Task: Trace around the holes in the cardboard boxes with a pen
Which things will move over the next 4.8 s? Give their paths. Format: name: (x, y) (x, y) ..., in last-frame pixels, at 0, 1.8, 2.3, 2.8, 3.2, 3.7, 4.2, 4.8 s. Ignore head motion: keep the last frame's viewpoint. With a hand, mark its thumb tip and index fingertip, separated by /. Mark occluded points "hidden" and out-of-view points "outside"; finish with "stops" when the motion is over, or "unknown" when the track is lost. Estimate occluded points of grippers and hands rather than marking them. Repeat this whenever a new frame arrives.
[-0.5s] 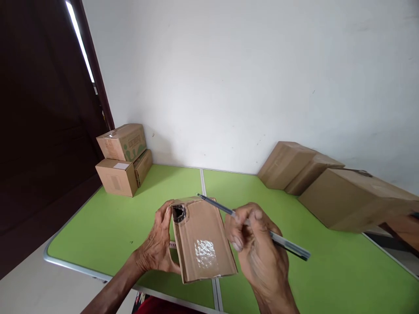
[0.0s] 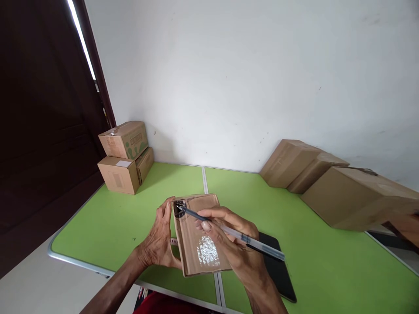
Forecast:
cardboard box with a round corner hole: (200, 235) (201, 230) (200, 225) (199, 221) (199, 218) (204, 221) (193, 223) (180, 227)
black and grey pen: (232, 233) (245, 228) (230, 225) stops
black smartphone: (278, 266) (278, 266) (278, 266) (275, 256) (269, 253) (310, 250) (247, 242) (224, 241)
right hand: (202, 221)/(198, 216) (216, 207)/(210, 206) (218, 218)/(221, 212) (257, 269)/(276, 264) (260, 264)/(268, 265) (282, 258)/(271, 243) (246, 221)/(200, 232) (231, 225)/(193, 230)

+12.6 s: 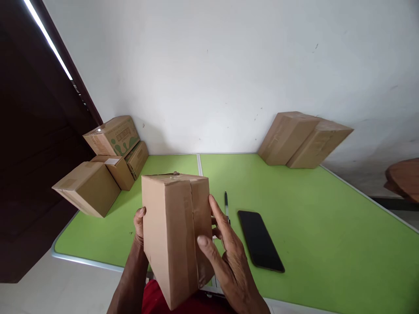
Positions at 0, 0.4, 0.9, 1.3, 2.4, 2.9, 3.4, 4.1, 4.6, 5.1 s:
cardboard box with a torn corner and split edge: (177, 235) (172, 235) (194, 214) (210, 212) hidden (167, 181) (188, 181) (177, 190) (166, 193) (192, 203)
right hand: (199, 234)/(209, 198) (178, 248)/(201, 201) (227, 217)/(207, 197) (247, 213)/(233, 213) (216, 191)/(211, 179) (195, 195)/(201, 165) (211, 180)/(198, 182) (216, 173)/(196, 195) (210, 176)/(190, 195) (236, 187)/(210, 186)

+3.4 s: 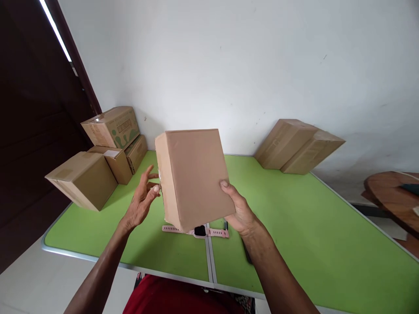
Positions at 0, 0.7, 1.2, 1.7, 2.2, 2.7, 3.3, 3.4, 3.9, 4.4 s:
cardboard box with a torn corner and split edge: (194, 179) (185, 187) (174, 190) (200, 201) (203, 196) (208, 208) (195, 223) (192, 226) (184, 229) (179, 230)
left hand: (156, 184)/(153, 165) (156, 188)/(157, 173) (156, 204)/(141, 171) (174, 222)/(160, 175) (188, 205)/(186, 169) (196, 204)/(194, 177) (194, 200)/(187, 192) (192, 198)/(184, 193) (184, 196)/(179, 197) (177, 199)/(173, 198)
right hand: (220, 179)/(203, 180) (228, 173)/(202, 193) (223, 175)/(197, 193) (251, 188)/(218, 185) (220, 187)/(221, 188) (225, 208)/(229, 209) (209, 199)/(209, 207) (205, 197)/(204, 205) (199, 200)/(196, 206) (193, 204)/(188, 208)

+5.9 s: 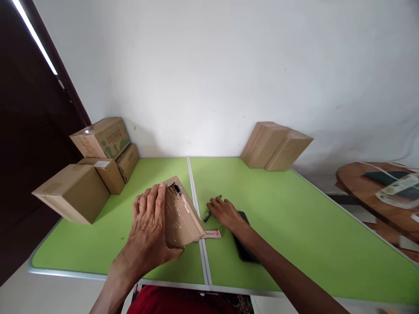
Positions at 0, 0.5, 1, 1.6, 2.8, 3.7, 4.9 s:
cardboard box with a torn corner and split edge: (180, 215) (181, 213) (180, 213) (182, 213) (182, 211) (182, 212) (167, 207)
black and grey pen: (212, 209) (239, 203) (214, 206) (227, 210) (211, 214) (206, 213) (206, 213)
black smartphone: (244, 241) (244, 241) (244, 241) (244, 241) (244, 241) (241, 240) (182, 219)
right hand: (205, 202)/(209, 205) (221, 191)/(214, 189) (193, 197)/(189, 193) (205, 199)/(200, 204) (214, 216)/(203, 207) (238, 243)/(241, 242) (205, 205)/(179, 206)

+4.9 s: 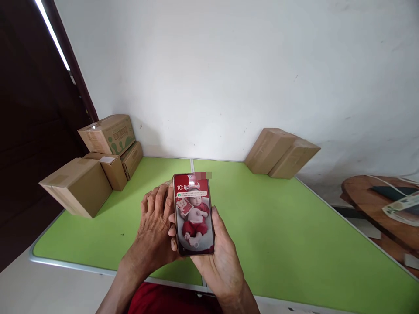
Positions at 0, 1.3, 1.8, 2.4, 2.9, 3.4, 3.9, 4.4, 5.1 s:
cardboard box with a torn corner and split edge: (170, 205) (187, 212) (188, 214) (179, 185) (163, 187) (133, 187) (104, 191) hidden hidden
black smartphone: (194, 214) (252, 244) (253, 248) (248, 233) stops
left hand: (181, 241)/(176, 186) (184, 242)/(175, 184) (185, 242)/(175, 184) (168, 189)/(154, 169) (146, 188)/(142, 173) (125, 198)/(117, 186) (104, 224)/(85, 217) unknown
right hand: (209, 205)/(184, 205) (259, 237)/(256, 247) (258, 245)/(259, 250) (207, 189)/(187, 182) (178, 183)/(172, 182) (135, 198)/(137, 193) (114, 220)/(114, 205) (213, 187)/(211, 184) (279, 165)/(303, 167)

